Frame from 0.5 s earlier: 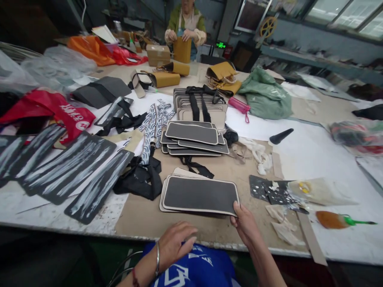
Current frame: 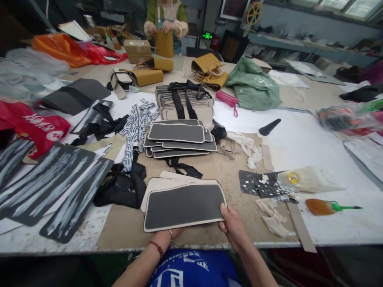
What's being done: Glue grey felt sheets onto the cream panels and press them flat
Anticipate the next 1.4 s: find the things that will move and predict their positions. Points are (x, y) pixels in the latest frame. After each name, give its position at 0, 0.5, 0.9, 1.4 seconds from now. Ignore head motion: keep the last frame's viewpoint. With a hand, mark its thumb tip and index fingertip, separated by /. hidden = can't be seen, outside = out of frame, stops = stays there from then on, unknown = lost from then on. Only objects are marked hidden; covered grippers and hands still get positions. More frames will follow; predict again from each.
cream panel faced with grey felt: (185, 206) (204, 197) (200, 198) (187, 197)
right hand: (222, 204)/(220, 210) (239, 201)/(237, 207) (229, 204)/(228, 211) (223, 200)/(222, 207)

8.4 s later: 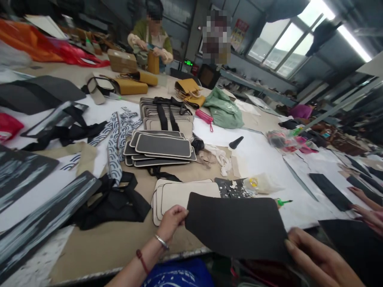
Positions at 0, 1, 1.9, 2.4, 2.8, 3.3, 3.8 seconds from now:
grey felt sheet: (235, 226) (191, 199) stops
left hand: (189, 211)/(185, 215) (166, 206)/(159, 211) (159, 202)/(157, 209) stops

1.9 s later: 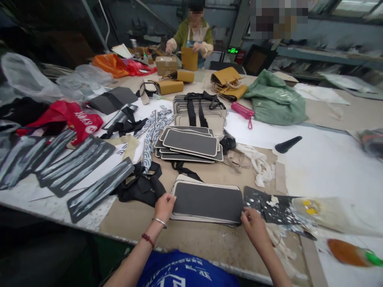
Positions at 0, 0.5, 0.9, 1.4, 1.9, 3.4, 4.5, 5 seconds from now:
right hand: (242, 213)/(244, 219) (241, 213)/(241, 216) (242, 214)/(239, 214) (241, 211)/(238, 211) (243, 211)/(239, 211) (237, 209)/(236, 212) stops

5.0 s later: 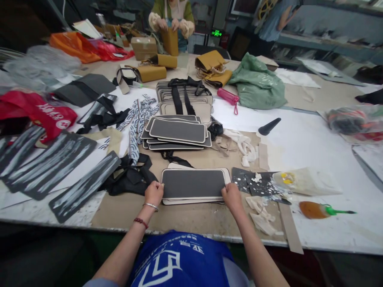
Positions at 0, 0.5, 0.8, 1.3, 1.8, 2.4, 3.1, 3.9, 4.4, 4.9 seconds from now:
left hand: (162, 185)/(161, 190) (162, 185)/(161, 189) (162, 185)/(161, 190) (161, 186)/(160, 187) (163, 182)/(162, 185) (164, 182)/(163, 188) (166, 182)/(165, 188) (167, 181)/(165, 188) (167, 182)/(165, 189) (170, 183)/(170, 188)
right hand: (226, 189)/(225, 191) (226, 189)/(225, 192) (226, 190)/(225, 192) (226, 189)/(225, 192) (225, 188)/(225, 192) (226, 188)/(225, 192) (189, 183)/(196, 169) (211, 174)/(211, 165) (224, 183)/(226, 188) (229, 181)/(228, 186)

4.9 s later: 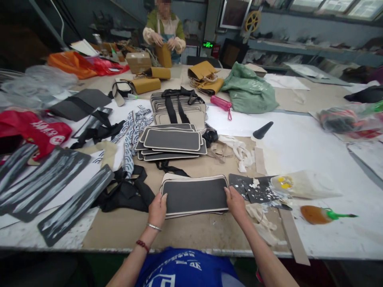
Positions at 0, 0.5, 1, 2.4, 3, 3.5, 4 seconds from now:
left hand: (165, 194)/(166, 199) (165, 195)/(166, 201) (166, 195)/(167, 199) (165, 195)/(167, 198) (194, 201)/(192, 191) (197, 196)/(189, 181) (186, 194)/(176, 182)
right hand: (226, 189)/(226, 194) (224, 190)/(226, 195) (222, 186)/(224, 191) (222, 188)/(222, 190) (219, 182)/(224, 174) (209, 185)/(211, 174) (206, 184)/(210, 171)

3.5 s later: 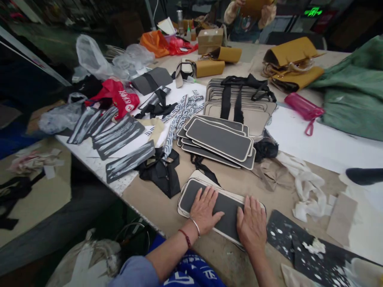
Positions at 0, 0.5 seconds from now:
left hand: (222, 215)/(218, 192) (210, 204)/(204, 185)

